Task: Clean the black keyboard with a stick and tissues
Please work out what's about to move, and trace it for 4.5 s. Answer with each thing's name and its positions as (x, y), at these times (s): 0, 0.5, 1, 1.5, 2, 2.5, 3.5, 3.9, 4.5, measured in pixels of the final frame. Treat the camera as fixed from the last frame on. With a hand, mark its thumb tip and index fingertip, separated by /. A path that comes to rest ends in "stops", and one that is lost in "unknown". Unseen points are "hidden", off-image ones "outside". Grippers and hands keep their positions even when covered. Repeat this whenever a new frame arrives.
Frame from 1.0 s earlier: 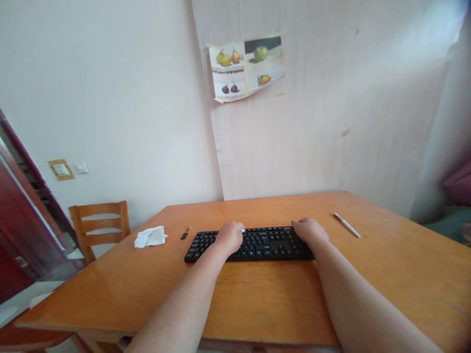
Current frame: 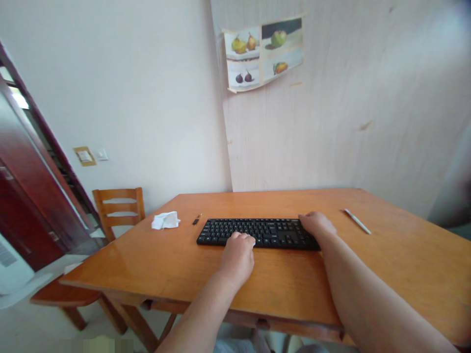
crumpled white tissue: (253, 242) (254, 219) hidden hidden hidden hidden (265, 214) (270, 221) (273, 236)
left hand: (248, 248)/(257, 251) (251, 222)/(257, 220) (258, 230)/(262, 231) (262, 245)/(264, 247) (263, 227)/(267, 227) (262, 230)/(267, 231) (266, 215)/(271, 216) (267, 223)/(274, 223) (269, 238)/(279, 239)

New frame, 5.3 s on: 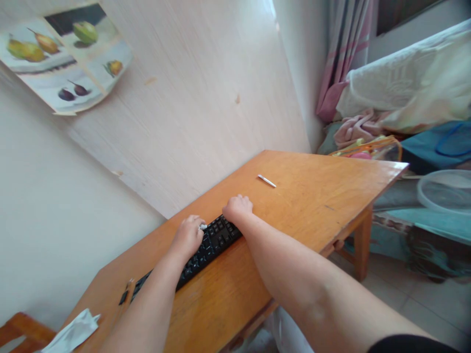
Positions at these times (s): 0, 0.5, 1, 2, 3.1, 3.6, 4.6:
crumpled white tissue: (203, 227) (205, 230) (208, 239) (211, 253) (211, 227) (212, 238) (194, 247)
left hand: (199, 230)/(207, 227) (201, 234)/(209, 226) (203, 244)/(213, 232) (204, 259)/(217, 246) (206, 231)/(214, 223) (210, 241)/(217, 236) (197, 241)/(192, 231)

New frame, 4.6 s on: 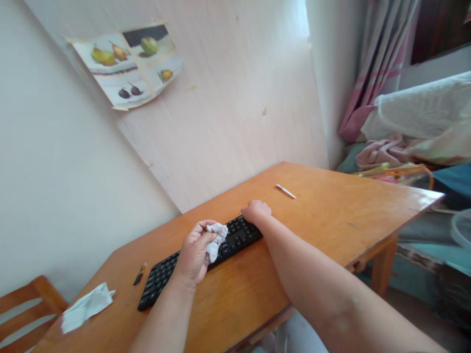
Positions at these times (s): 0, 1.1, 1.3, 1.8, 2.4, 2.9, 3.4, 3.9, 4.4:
crumpled white tissue: (216, 240) (190, 232) (198, 229) hidden hidden (241, 224) (248, 234) (256, 232) (242, 218)
left hand: (219, 234)/(215, 225) (175, 231)/(196, 222) (179, 231)/(210, 216) (237, 257)/(220, 227) (239, 258)/(221, 229) (239, 257)/(223, 229) stops
right hand: (246, 210)/(250, 209) (193, 243)/(190, 227) (202, 228)/(201, 224) (236, 208)/(238, 209) (241, 217)/(243, 218) (242, 225)/(248, 229) (248, 235)/(256, 242) (255, 230)/(257, 234) (242, 217)/(242, 217)

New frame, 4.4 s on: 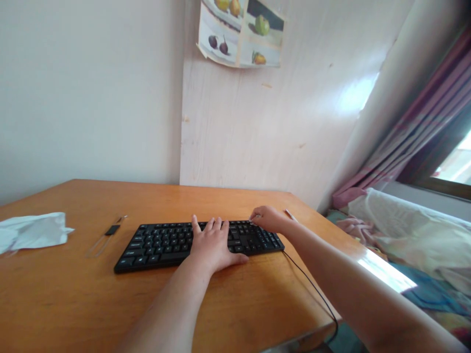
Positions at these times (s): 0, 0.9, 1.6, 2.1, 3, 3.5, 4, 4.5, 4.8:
crumpled white tissue: (252, 222) (268, 220) (258, 226) (262, 234) (262, 223) (267, 231) (271, 239) (276, 247) (279, 250)
right hand: (255, 221)/(252, 221) (267, 222)/(266, 222) (261, 226)/(260, 228) (266, 236)/(265, 239) (265, 224)/(263, 226) (272, 234)/(268, 235) (278, 244)/(274, 246) (281, 251)/(278, 254) (274, 239)/(272, 244)

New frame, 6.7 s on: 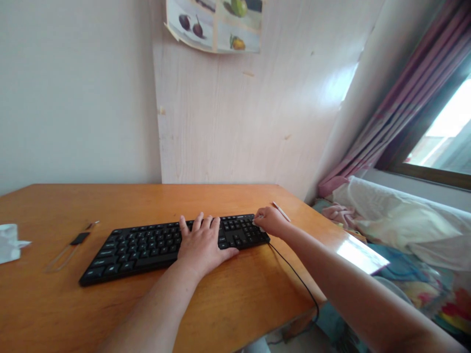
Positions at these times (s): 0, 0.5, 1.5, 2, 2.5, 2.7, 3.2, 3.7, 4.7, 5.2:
crumpled white tissue: (257, 224) (261, 232) (258, 218) (269, 233) (275, 244) (270, 239) (251, 242) (259, 239) (239, 215) (245, 214)
right hand: (257, 222)/(256, 223) (263, 232)/(262, 234) (256, 216)/(255, 217) (265, 229)/(265, 229) (271, 240)/(272, 241) (270, 238)/(270, 240) (254, 242)/(252, 245) (260, 236)/(259, 238) (240, 214)/(239, 216) (244, 209)/(243, 210)

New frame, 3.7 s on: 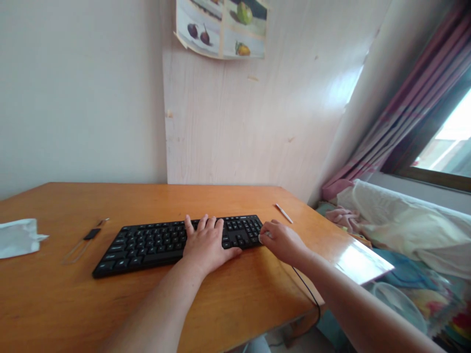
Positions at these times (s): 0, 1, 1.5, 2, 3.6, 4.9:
crumpled white tissue: (261, 239) (242, 216) (248, 214) hidden (203, 211) (238, 217)
left hand: (241, 249)/(225, 222) (242, 250)/(225, 224) (243, 251)/(225, 225) (242, 251)/(224, 224) (208, 207)/(209, 207) (238, 217)/(239, 222)
right hand: (263, 236)/(262, 239) (243, 214)/(242, 217) (247, 210)/(246, 211) (258, 213)/(257, 214) (225, 205)/(212, 208) (246, 216)/(244, 219)

